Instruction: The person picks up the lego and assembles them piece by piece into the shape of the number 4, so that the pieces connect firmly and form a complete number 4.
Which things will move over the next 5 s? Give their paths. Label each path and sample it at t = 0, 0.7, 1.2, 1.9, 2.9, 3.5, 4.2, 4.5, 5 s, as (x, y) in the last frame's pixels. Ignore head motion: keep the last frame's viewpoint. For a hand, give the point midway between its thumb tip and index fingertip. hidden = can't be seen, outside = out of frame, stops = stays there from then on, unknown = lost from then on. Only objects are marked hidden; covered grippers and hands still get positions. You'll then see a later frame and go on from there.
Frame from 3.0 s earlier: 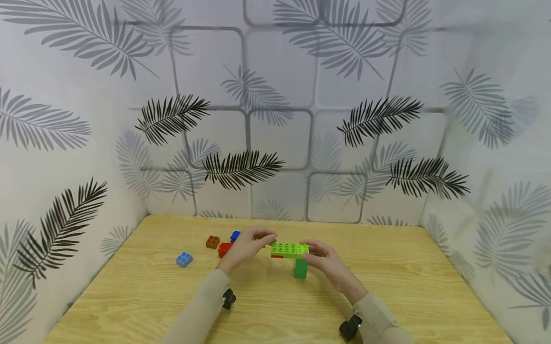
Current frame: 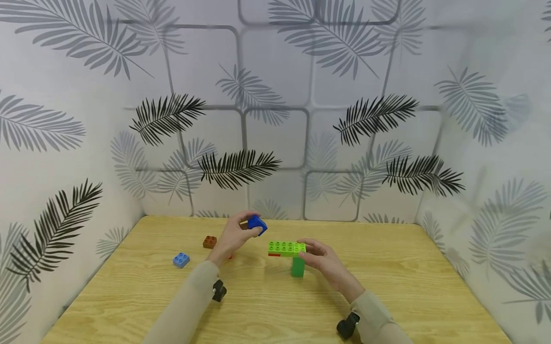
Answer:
dark blue lego brick: (257, 226) (270, 225) (276, 228) (293, 235) (300, 241) stops
left hand: (264, 218) (275, 217) (280, 220) (294, 228) (302, 234) (301, 234) (291, 229) (277, 225) (263, 227)
right hand: (298, 240) (298, 240) (298, 240) (298, 240) (298, 240) (297, 232) stops

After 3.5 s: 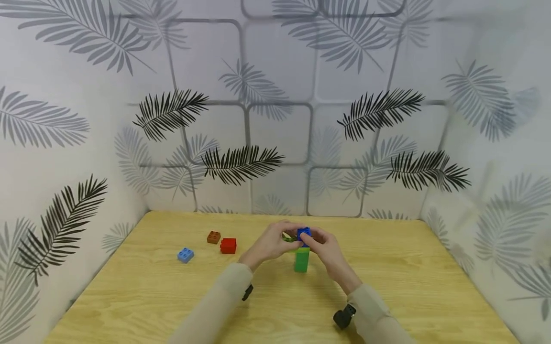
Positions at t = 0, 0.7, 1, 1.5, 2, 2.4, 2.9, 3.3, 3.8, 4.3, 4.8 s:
red lego brick: (228, 246) (228, 246) (228, 246) (228, 246) (228, 246) (228, 246) (228, 247) (231, 247) (233, 230) (245, 226) (261, 229)
left hand: (304, 231) (294, 226) (280, 221) (267, 223) (251, 228) (241, 231) (237, 241) (238, 240) (243, 222) (253, 217) (267, 221)

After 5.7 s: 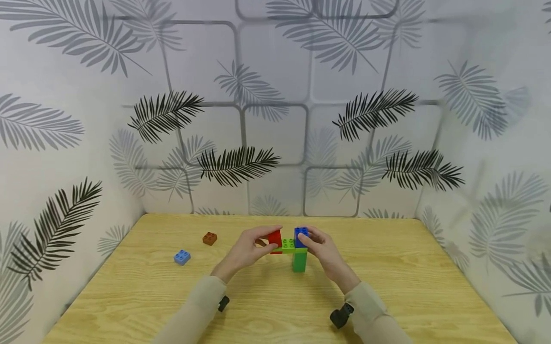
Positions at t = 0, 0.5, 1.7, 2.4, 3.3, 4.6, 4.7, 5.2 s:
brown lego brick: (209, 238) (209, 238) (209, 238) (209, 238) hidden (223, 241) (226, 236) (243, 223)
left hand: (282, 231) (282, 237) (281, 232) (261, 232) (226, 225) (233, 235) (237, 231) (250, 218)

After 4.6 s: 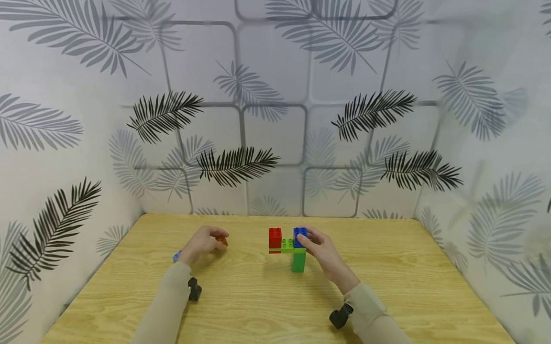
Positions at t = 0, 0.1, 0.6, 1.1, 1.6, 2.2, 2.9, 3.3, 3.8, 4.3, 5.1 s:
brown lego brick: (222, 241) (225, 236) (242, 224) (254, 218) (264, 218) (279, 218) (298, 227) stops
left hand: (232, 235) (236, 231) (249, 218) (260, 213) (270, 213) (281, 214) (299, 223) stops

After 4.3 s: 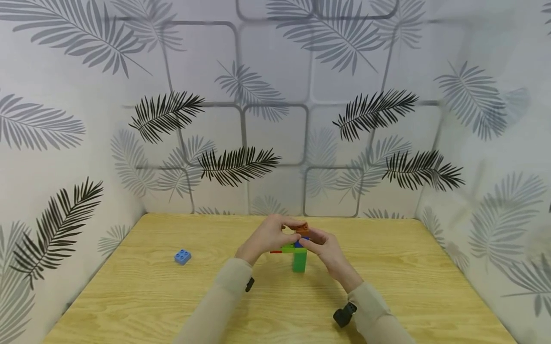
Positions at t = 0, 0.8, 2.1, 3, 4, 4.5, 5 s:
left hand: (303, 225) (304, 223) (253, 229) (215, 236) (197, 242) (197, 249) (201, 244)

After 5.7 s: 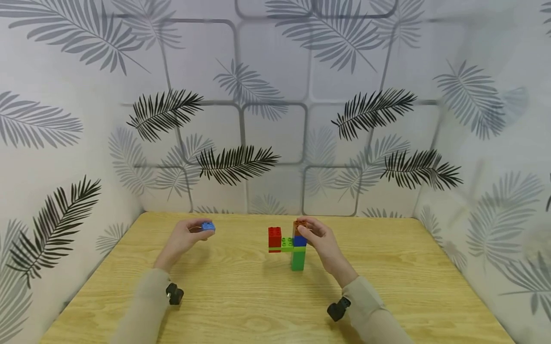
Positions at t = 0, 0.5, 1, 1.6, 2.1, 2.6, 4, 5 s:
dark blue lego brick: (300, 241) (299, 241) (299, 241) (299, 241) (299, 241) (300, 241) (295, 231) (289, 236)
brown lego brick: (300, 226) (299, 227) (299, 226) (299, 227) (299, 227) (300, 227) (295, 219) (288, 228)
light blue lego brick: (208, 226) (225, 227) (244, 228) (261, 223) (274, 228) (274, 230) (271, 219) (267, 228)
left hand: (220, 221) (235, 222) (252, 220) (268, 217) (280, 222) (280, 228) (273, 219) (268, 230)
right hand: (298, 219) (298, 219) (298, 219) (298, 219) (299, 219) (299, 219) (298, 229) (292, 237)

